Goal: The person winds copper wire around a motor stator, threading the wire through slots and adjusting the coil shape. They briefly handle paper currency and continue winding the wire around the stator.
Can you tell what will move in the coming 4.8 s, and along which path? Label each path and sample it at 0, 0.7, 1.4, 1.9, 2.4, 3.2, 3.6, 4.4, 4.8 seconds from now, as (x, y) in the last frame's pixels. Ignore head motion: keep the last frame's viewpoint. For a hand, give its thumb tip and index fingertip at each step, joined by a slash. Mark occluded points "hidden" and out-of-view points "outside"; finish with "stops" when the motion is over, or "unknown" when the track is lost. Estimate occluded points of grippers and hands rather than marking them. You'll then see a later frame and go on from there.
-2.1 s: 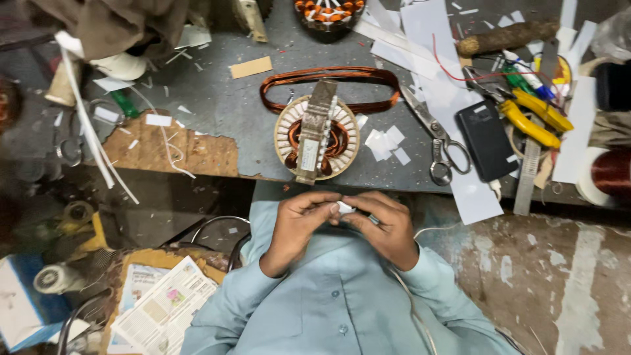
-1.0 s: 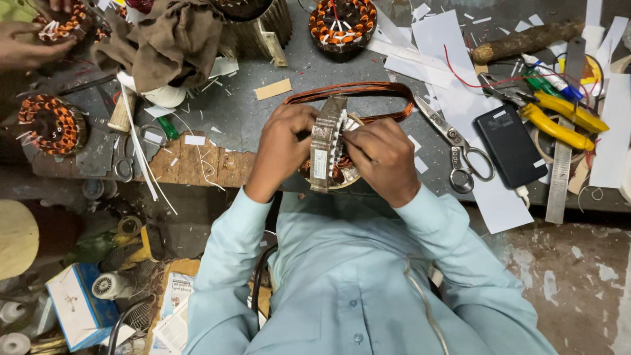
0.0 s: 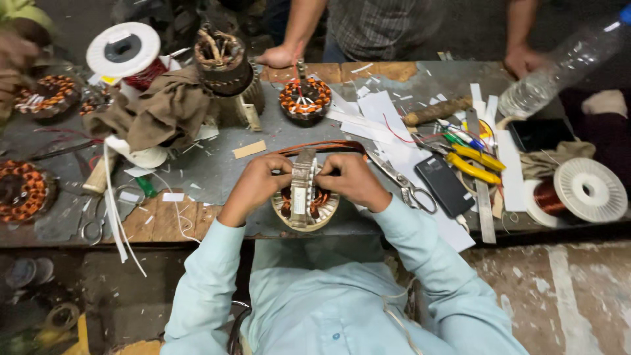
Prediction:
steel motor stator with copper windings: (304, 187) (311, 191) (311, 191) (311, 191) (311, 191) (311, 191) (311, 191) (314, 198) (326, 186)
left hand: (293, 179)/(292, 174) (277, 192)/(276, 187) (279, 191)/(278, 186) (260, 184)/(258, 177) (257, 184)/(255, 178) (258, 183)/(256, 178) (262, 187)/(261, 182) (314, 242)/(302, 201) (316, 215)/(316, 190)
right hand: (319, 180)/(324, 179) (407, 233)/(402, 225) (377, 263)/(378, 262) (367, 286)/(364, 307) unknown

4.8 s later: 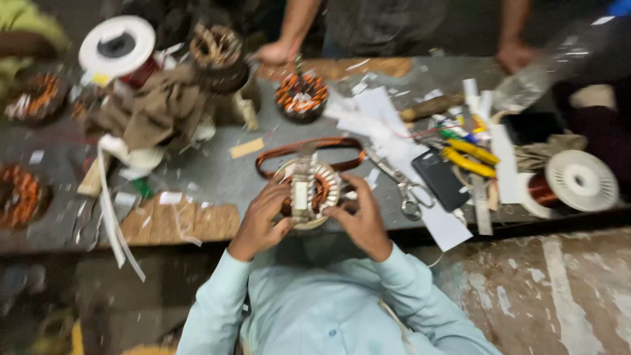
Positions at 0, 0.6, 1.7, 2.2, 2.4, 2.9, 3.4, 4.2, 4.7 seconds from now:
steel motor stator with copper windings: (305, 185) (305, 181) (307, 180) (311, 179) (311, 181) (300, 176) (276, 174) (273, 170) (278, 180)
left hand: (295, 217)/(293, 190) (301, 191)/(305, 175) (282, 205)/(280, 190) (301, 216)/(286, 190) (301, 216)/(290, 193) (296, 213)/(279, 203) (272, 183)/(259, 166) (273, 207)/(265, 189) (276, 208)/(271, 197)
right hand: (326, 211)/(339, 177) (320, 209)/(323, 190) (322, 196)/(317, 195) (303, 221)/(319, 185) (309, 225)/(320, 186) (296, 227)/(317, 196) (314, 176)/(311, 158) (306, 197)/(308, 184) (311, 196)/(313, 191)

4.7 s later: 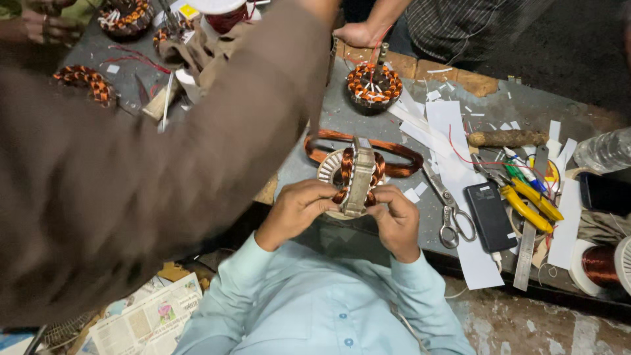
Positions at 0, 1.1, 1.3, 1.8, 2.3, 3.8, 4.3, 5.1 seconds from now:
steel motor stator with copper windings: (360, 178) (356, 171) (367, 199) stops
folded banknote: hidden (303, 204) (313, 211) (326, 199) (317, 201) (333, 253) (334, 257) outside
left hand: (335, 204)/(333, 192) (258, 190)/(246, 204) (267, 182)/(264, 198) (299, 218)/(312, 182) (295, 213)/(302, 199) (320, 257)/(314, 248) (306, 245)/(315, 239) (302, 182)/(302, 176)
right hand: (371, 204)/(373, 200) (355, 229)/(373, 193) (316, 228)/(320, 203) (332, 205)/(338, 198) (328, 227)/(322, 193) (389, 283)/(391, 275) (410, 284)/(400, 271) (611, 263)/(627, 248)

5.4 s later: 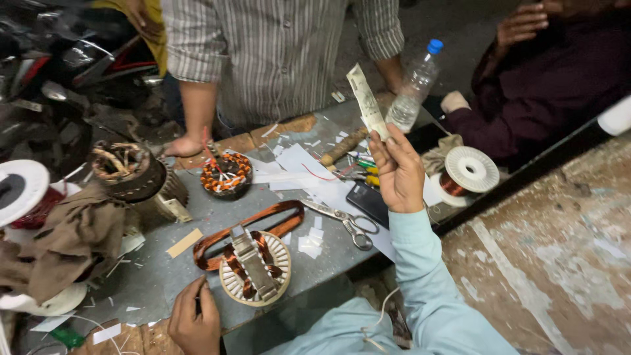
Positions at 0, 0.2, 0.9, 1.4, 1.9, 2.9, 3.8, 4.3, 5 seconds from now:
steel motor stator with copper windings: (253, 262) (253, 262) (253, 262) (253, 262) (253, 262) (213, 274) (206, 280) (204, 274) (210, 270)
folded banknote: (367, 102) (362, 100) outside outside outside outside hidden hidden hidden
left hand: (204, 284)/(200, 279) (204, 283)/(201, 276) (189, 276)/(187, 267) (122, 310)/(116, 302) (101, 321)/(88, 305) (214, 313)/(205, 308) (231, 321)/(211, 293) (226, 317)/(187, 286) (224, 322)/(187, 288)
right hand: (392, 144)/(388, 127) (388, 141)/(384, 125) (260, 337)/(222, 354) outside outside (243, 292)/(243, 280) (254, 275)/(254, 244) (235, 315)/(234, 277) (249, 306)/(241, 275)

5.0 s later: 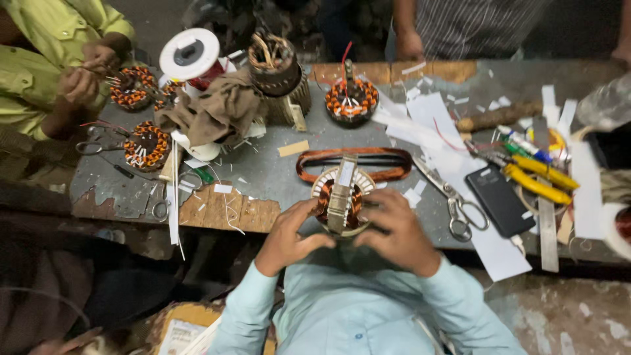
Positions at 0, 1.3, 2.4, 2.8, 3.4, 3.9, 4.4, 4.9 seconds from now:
steel motor stator with copper windings: (341, 195) (336, 186) (336, 186) (329, 193) (324, 196) stops
long copper wire coil: (354, 159) (296, 137) (240, 170) (263, 175) (379, 204) stops
left hand: (329, 242)/(316, 198) (243, 182)/(248, 154) (288, 179)/(275, 141) (313, 203)/(322, 168) (303, 212)/(305, 207) (302, 211)/(306, 207) (302, 215)/(311, 200) (295, 214)/(308, 198)
right hand: (355, 243)/(362, 214) (334, 96)/(316, 88) (395, 164)/(393, 151) (348, 207)/(356, 206) (413, 241)/(416, 217) (364, 224)/(368, 218) (352, 223)/(349, 213) (349, 218)/(349, 216)

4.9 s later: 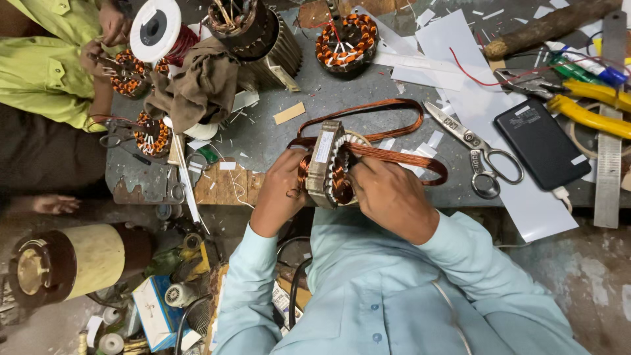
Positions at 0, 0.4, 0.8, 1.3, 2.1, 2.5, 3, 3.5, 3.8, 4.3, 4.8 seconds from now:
steel motor stator with copper windings: (327, 165) (330, 163) (329, 161) (331, 157) (328, 160) (328, 160) (326, 165) (333, 162) (340, 160) (355, 155) (351, 156)
long copper wire coil: (390, 161) (394, 163) (386, 163) (390, 159) (402, 161) (405, 161) (401, 166) (415, 159) (416, 153) (426, 139) (413, 142)
left hand: (301, 183)/(310, 165) (300, 191)/(310, 180) (321, 154)/(322, 106) (306, 150)/(314, 135) (314, 147)/(313, 139) (320, 153)/(316, 142) (317, 163)/(319, 148) (326, 161)/(327, 143) (319, 160)/(330, 133) (332, 154)/(330, 132) (329, 155)/(332, 134)
right hand: (358, 182)/(358, 180) (372, 194)/(358, 178) (367, 151)/(363, 137) (370, 157)/(364, 148) (369, 155)/(363, 144) (371, 155)/(359, 144) (454, 161)/(439, 134) (495, 148)/(487, 139) (386, 192)/(382, 175) (410, 184)/(385, 177) (434, 173)/(410, 162)

